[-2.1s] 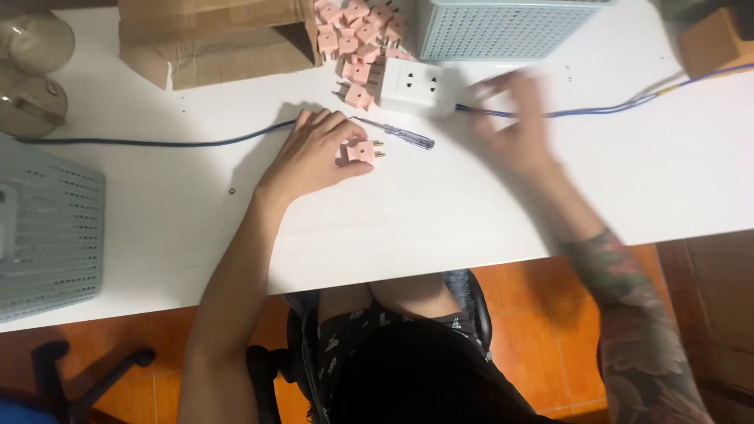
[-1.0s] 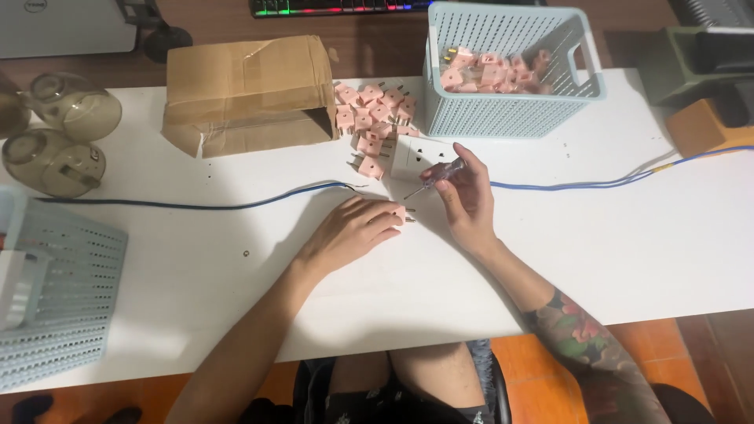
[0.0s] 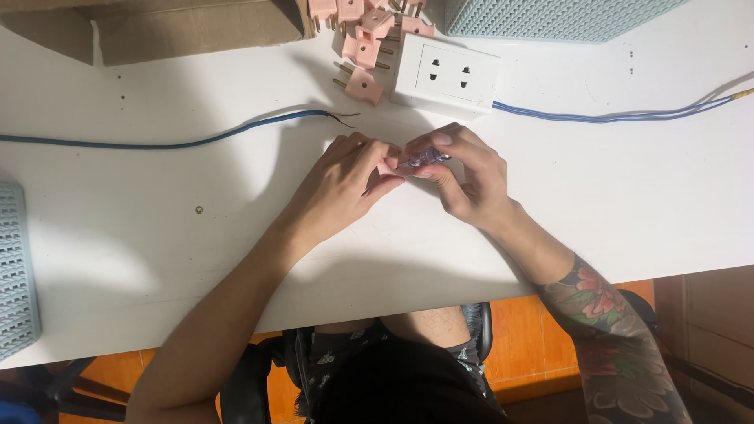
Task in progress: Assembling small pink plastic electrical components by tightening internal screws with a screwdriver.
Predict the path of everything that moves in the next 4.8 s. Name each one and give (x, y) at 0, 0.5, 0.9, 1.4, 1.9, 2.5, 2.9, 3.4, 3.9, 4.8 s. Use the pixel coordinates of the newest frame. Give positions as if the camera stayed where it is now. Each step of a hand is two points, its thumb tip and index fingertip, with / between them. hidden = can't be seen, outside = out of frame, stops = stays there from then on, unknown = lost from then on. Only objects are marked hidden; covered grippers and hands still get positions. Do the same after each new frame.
clear-handled screwdriver: (422, 159) (422, 159) (425, 170) (429, 166) (424, 177) (421, 174) (422, 176) (445, 158) (483, 147) (492, 162)
pink plug body: (388, 170) (393, 168) (391, 172) (396, 169) (398, 171) (397, 169) (397, 168) (396, 165) (382, 162) (348, 135)
pink plug cover: (388, 167) (393, 165) (391, 168) (396, 165) (398, 167) (397, 165) (397, 164) (396, 161) (382, 159) (348, 131)
left hand: (396, 181)/(389, 165) (394, 184)/(388, 158) (401, 187)/(386, 161) (399, 186)/(391, 162) (399, 193)/(385, 172) (396, 187)/(391, 162) (397, 187)/(393, 163) (400, 181)/(386, 160) (374, 146)/(381, 114) (327, 116)/(337, 100)
right hand: (421, 169)/(434, 139) (414, 166)/(416, 141) (423, 172)/(419, 154) (432, 171)/(424, 145) (439, 168)/(418, 143) (422, 179)/(414, 157) (429, 177)/(418, 156) (449, 159)/(457, 124) (443, 139)/(441, 130) (393, 186)/(385, 173)

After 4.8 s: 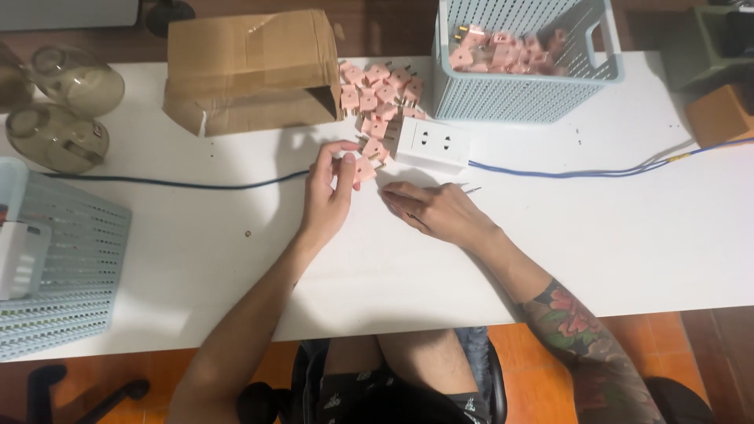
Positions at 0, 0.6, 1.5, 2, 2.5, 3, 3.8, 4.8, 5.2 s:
clear-handled screwdriver: (467, 192) (484, 184) (480, 197) (483, 199) (491, 198) (503, 199) (437, 188) (417, 208) (417, 207)
pink plug body: (362, 171) (388, 203) (392, 220) stops
pink plug cover: (362, 168) (389, 199) (394, 219) (395, 220) (403, 199) (412, 187) stops
left hand: (348, 157)/(356, 148) (386, 190)/(389, 173) (410, 246)/(412, 195) (403, 242)/(410, 195) (395, 233)/(403, 182) (401, 234)/(407, 192) (405, 228)/(397, 213) (407, 227)/(392, 212) (405, 226)/(389, 213)
right hand: (393, 208)/(388, 202) (404, 212)/(406, 181) (404, 235)/(406, 209) (404, 236)/(401, 209) (411, 214)/(411, 192) (417, 198)/(423, 176) (434, 195)/(431, 169) (423, 206)/(409, 189) (420, 206)/(408, 187)

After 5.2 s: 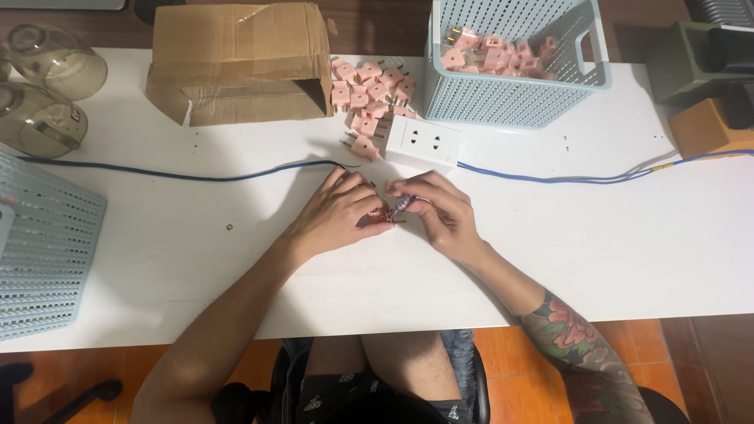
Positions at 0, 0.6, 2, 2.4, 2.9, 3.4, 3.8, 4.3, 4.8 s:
clear-handled screwdriver: (403, 205) (397, 210) (432, 176) (422, 173) (413, 174) (405, 172) (398, 169) stops
left hand: (391, 226)/(375, 212) (392, 224)/(378, 209) (387, 217)/(382, 201) (369, 203)/(362, 188) (359, 197)/(351, 184) (369, 199)/(367, 183) (382, 230)/(373, 209) stops
right hand: (406, 203)/(394, 184) (394, 217)/(389, 194) (433, 179)/(443, 153) (423, 181)/(429, 171) (418, 188)/(413, 182) (423, 183)/(420, 177) (384, 214)/(391, 202) (387, 215)/(395, 205) (398, 203)/(402, 198)

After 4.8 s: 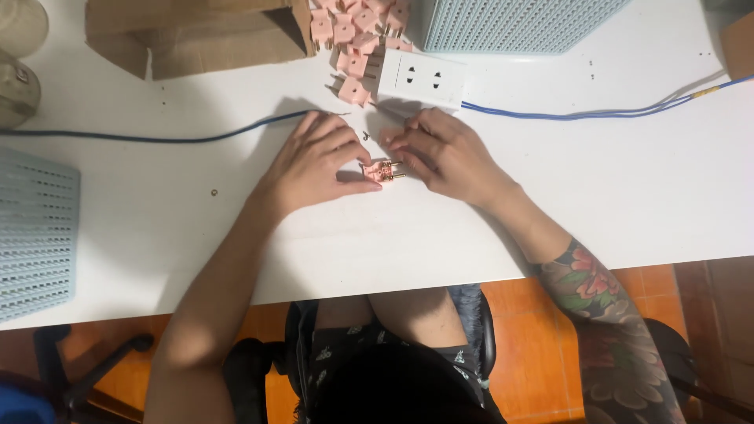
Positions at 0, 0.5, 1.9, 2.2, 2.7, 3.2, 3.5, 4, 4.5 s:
dark blue cable with stripped end: (184, 140) (173, 142) (183, 157) stops
left hand: (377, 184)/(361, 164) (322, 119)/(307, 112) (374, 155)/(368, 155) (374, 156)/(368, 158) (370, 155)/(360, 158) stops

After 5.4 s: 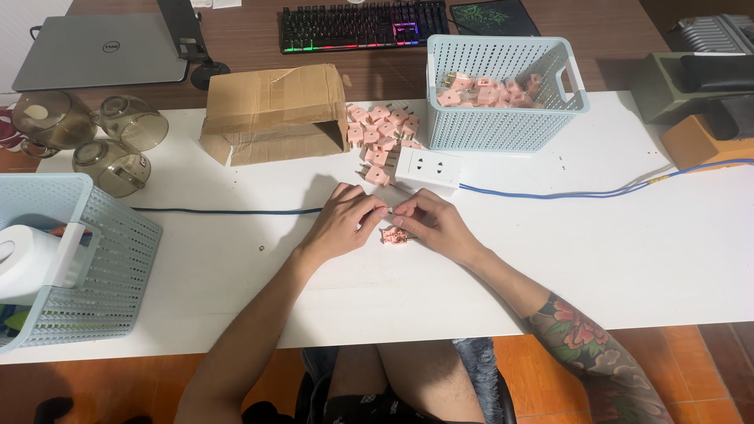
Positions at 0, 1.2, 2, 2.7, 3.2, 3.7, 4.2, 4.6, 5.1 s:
left hand: (386, 210)/(380, 216) (386, 209)/(379, 214) (394, 238)/(380, 218) (391, 245)/(384, 225) (393, 245)/(384, 227) (394, 230)/(385, 223) (386, 223)/(383, 225) stops
right hand: (392, 223)/(395, 214) (400, 222)/(401, 213) (409, 223)/(412, 213) (410, 233)/(413, 223) (409, 232)/(411, 224) (402, 228)/(404, 222) (400, 225)/(401, 218) (398, 225)/(398, 216) (396, 219)/(398, 211)

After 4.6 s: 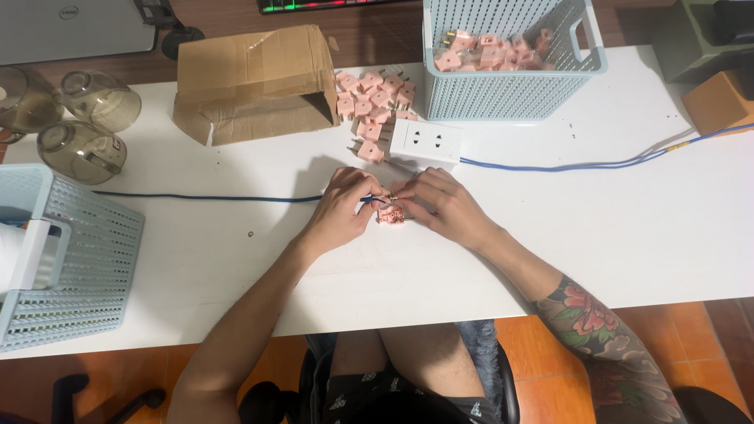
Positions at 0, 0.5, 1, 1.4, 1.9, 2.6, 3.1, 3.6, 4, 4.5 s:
brass plug pin: (395, 197) (400, 195) (394, 192) (405, 183) (402, 189) (398, 195) (393, 198) stops
left hand: (378, 198)/(373, 206) (382, 199)/(375, 204) (385, 193)/(368, 202) (376, 188)/(369, 201) (380, 193)/(371, 205) (381, 197)/(373, 209) (381, 200)/(373, 213) (387, 225)/(390, 200) (386, 221)/(390, 201) (386, 218)/(388, 203)
right hand: (394, 206)/(395, 197) (392, 201)/(394, 192) (391, 195)/(391, 188) (408, 186)/(408, 180) (406, 190)/(405, 185) (401, 197)/(401, 190) (397, 200)/(397, 192) (394, 208)/(394, 200) (398, 208)/(397, 202) (403, 206)/(398, 201)

